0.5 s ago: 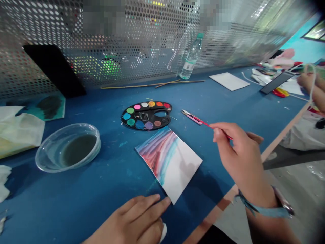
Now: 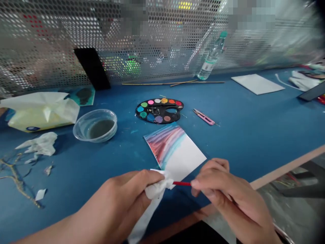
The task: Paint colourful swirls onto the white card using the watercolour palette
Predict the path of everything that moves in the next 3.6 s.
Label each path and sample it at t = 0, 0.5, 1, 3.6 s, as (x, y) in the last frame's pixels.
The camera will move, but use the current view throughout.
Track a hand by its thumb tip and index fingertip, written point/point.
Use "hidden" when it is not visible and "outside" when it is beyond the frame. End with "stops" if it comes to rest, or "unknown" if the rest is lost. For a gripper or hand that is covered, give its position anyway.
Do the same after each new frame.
red paintbrush: (188, 184) (215, 147) (169, 143) (162, 139)
large white tissue sheet: (154, 197) (115, 190) (98, 184) (98, 184)
left hand: (156, 196)/(167, 196) (113, 163)/(117, 159) (158, 224)/(174, 207) (163, 212)/(175, 203)
right hand: (200, 188)/(190, 191) (225, 150)/(216, 145) (176, 142)/(170, 146) (174, 140)/(163, 141)

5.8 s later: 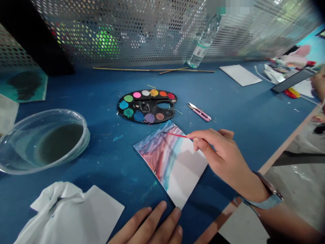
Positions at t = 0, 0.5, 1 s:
red paintbrush: (184, 136) (193, 129) hidden
right hand: (199, 138)/(188, 140) (205, 136)/(194, 134) unknown

